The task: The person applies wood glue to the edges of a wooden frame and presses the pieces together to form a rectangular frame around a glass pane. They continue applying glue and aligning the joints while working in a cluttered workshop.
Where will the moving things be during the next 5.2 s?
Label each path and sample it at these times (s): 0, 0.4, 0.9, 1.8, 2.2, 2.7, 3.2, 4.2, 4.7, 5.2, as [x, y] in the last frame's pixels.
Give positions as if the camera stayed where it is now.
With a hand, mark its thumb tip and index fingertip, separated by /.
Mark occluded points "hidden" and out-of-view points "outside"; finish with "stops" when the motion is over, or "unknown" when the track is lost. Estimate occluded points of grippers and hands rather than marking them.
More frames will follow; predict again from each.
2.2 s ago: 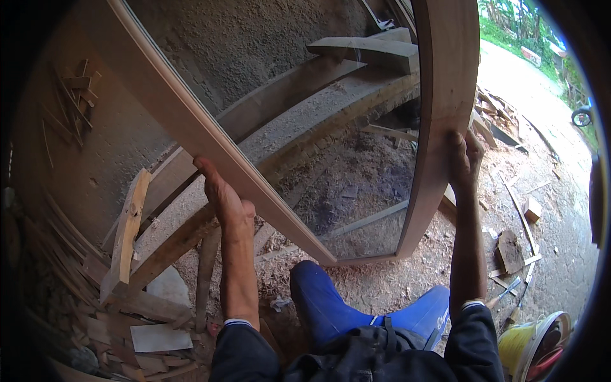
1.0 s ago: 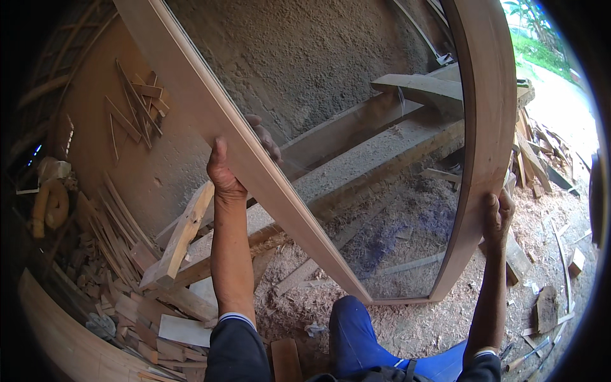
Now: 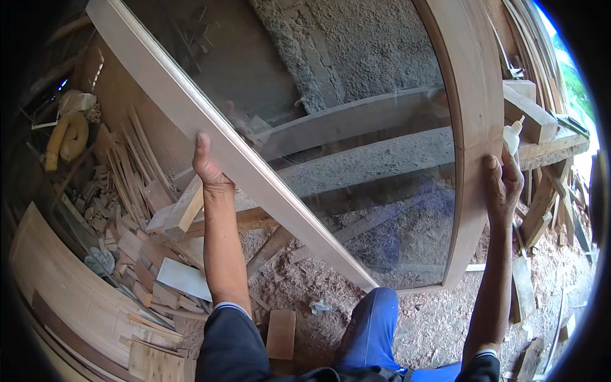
wooden window frame with glass pane: [339, 129] [306, 128] [306, 131] [305, 110] [304, 101] [301, 105] [305, 106] [308, 113] [309, 117] [311, 120]
small white glue bottle with blue label: [511, 139] [493, 120] [484, 114] [254, 86] [208, 77] [211, 78] [192, 84] [193, 90] [189, 87] [196, 91]
left hand: [196, 133]/[231, 101] [196, 135]/[217, 110] [199, 129]/[220, 107] [201, 127]/[227, 107] [206, 128]/[224, 106] [204, 130]/[227, 106] stops
right hand: [492, 158]/[497, 137] [458, 132]/[477, 105] [454, 121]/[467, 95] [265, 97]/[261, 69] [205, 80]/[204, 66] [210, 78]/[206, 67] [188, 85]/[190, 76] [190, 91]/[185, 83] [191, 92]/[193, 77] [196, 94]/[204, 82]

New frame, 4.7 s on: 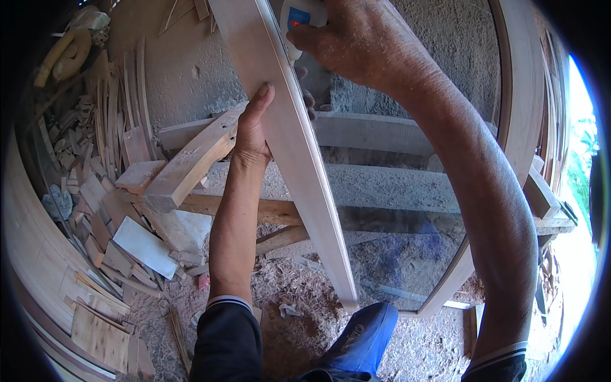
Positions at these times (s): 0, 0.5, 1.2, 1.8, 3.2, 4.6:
wooden window frame with glass pane: [401, 132] [401, 135] [406, 129] [405, 130] [405, 144] [403, 153]
small white glue bottle with blue label: [302, 21] [311, 32] [341, 128] [356, 196] [366, 260] [367, 284]
left hand: [269, 88]/[293, 74] [267, 87]/[294, 78] [263, 83]/[296, 70] [265, 87]/[291, 65] [262, 77]/[295, 64] [262, 75]/[295, 62]
right hand: [304, 28]/[312, 13] [312, 34]/[326, 28] [338, 139]/[343, 109] [353, 204]/[360, 177] [364, 265]/[370, 250] [366, 290]/[370, 280]

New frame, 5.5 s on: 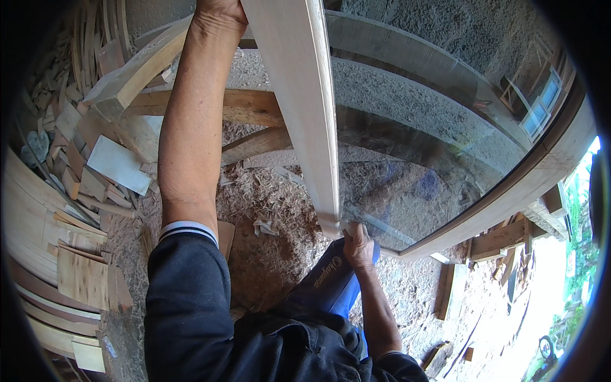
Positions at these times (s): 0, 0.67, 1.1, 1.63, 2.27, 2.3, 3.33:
wooden window frame with glass pane: [444, 57] [448, 64] [431, 76] [426, 52] [494, 31] [499, 30] [530, 120]
small white glue bottle with blue label: [354, 230] [362, 236] [379, 264] [531, 237] [525, 249] [527, 248] [521, 267]
right hand: [346, 232]/[351, 225] [357, 239]/[368, 234] [380, 269]/[384, 258] [525, 239]/[529, 227] [523, 249]/[521, 238] [524, 249]/[521, 238] [518, 265]/[517, 259]

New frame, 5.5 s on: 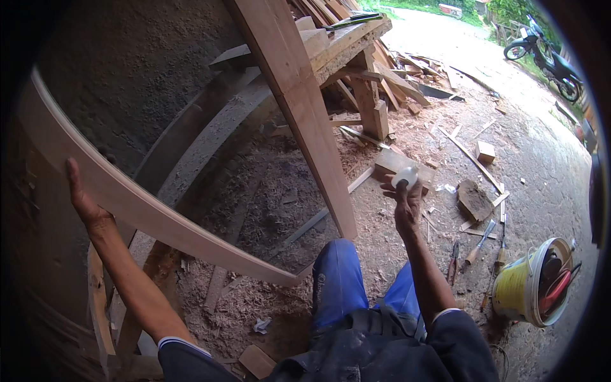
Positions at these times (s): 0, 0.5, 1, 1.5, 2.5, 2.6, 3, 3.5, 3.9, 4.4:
wooden window frame with glass pane: [177, 119] [184, 124] [187, 131] [183, 136] [176, 136] [170, 141] [144, 151] [106, 130] [102, 133] [94, 134]
small white glue bottle with blue label: [406, 178] [378, 108] [360, 101] [337, 98] [317, 97] [326, 95] [316, 66] outside hidden hidden
left hand: [71, 161]/[84, 149] [67, 171]/[83, 155] [71, 165]/[88, 151] [70, 166]/[89, 151] [65, 187]/[80, 168] [66, 187]/[79, 168] [74, 188]/[81, 164] [73, 190]/[87, 161] [78, 191]/[93, 164] [82, 192]/[94, 169]
right hand: [404, 185]/[402, 178] [384, 113]/[375, 103] [361, 105]/[358, 98] [336, 101]/[333, 99] [319, 99]/[315, 99] [325, 97]/[321, 97] [314, 71]/[319, 56] unknown

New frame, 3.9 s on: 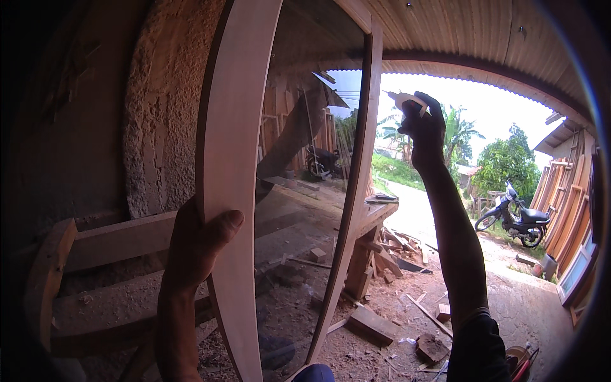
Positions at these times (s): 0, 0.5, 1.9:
small white glue bottle with blue label: [409, 103] [402, 44] [391, 44]
right hand: [405, 104]/[413, 93] [393, 46]/[397, 30] [378, 41]/[393, 44]

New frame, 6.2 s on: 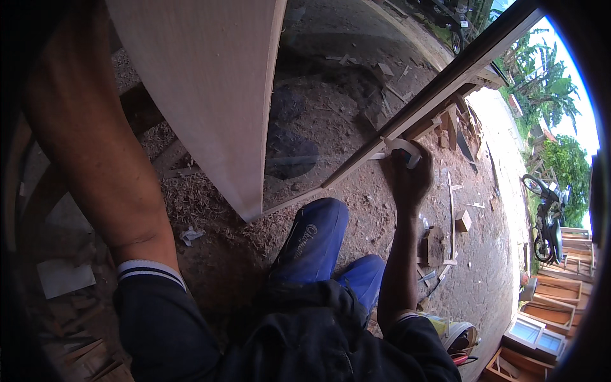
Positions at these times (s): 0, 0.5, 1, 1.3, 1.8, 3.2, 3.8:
wooden window frame with glass pane: hidden hidden [290, 45] [292, 37] outside hidden hidden
small white glue bottle with blue label: [401, 151] [336, 211] [314, 218] [313, 217] [311, 214] [415, 144] hidden
right hand: [398, 152]/[411, 144] [343, 211]/[337, 205] [317, 218]/[313, 212] [319, 220]/[313, 213] [315, 215]/[311, 206] [434, 145]/[406, 121] unknown

